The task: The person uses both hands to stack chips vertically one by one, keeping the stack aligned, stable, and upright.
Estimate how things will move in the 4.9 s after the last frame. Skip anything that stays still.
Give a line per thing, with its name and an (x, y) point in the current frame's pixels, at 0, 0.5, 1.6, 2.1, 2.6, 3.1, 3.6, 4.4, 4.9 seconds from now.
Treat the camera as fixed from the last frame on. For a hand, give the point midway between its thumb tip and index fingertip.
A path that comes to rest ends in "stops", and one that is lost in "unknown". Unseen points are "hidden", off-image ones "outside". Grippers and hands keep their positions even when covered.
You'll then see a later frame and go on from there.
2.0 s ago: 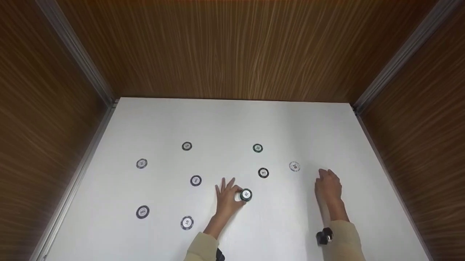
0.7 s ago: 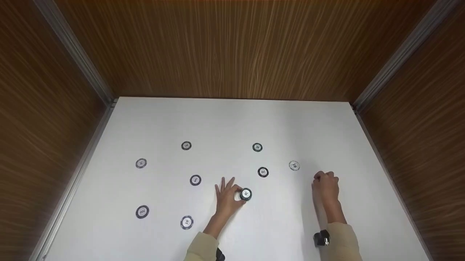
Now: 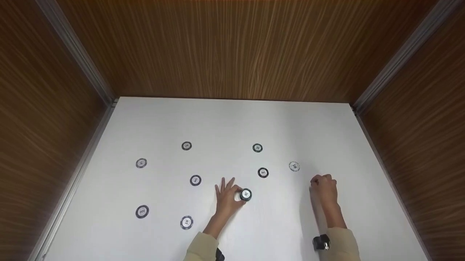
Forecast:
dark purple poker chip: (316, 183) (310, 184) (296, 185) (290, 187) (283, 189) (273, 190) (264, 192) (249, 194) (246, 195)
right hand: (316, 179) (310, 180) (296, 183) (290, 185) (284, 187) (274, 188) (264, 190) (253, 194) (249, 193)

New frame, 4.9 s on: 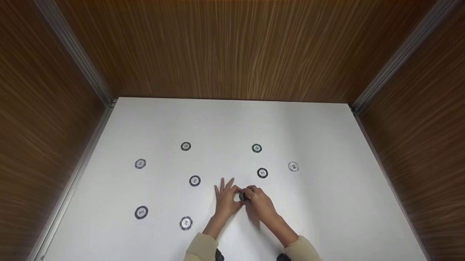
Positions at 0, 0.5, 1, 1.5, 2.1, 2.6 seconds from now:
right hand: (248, 193) (246, 192) (246, 192) (246, 193) (255, 176) (257, 170)

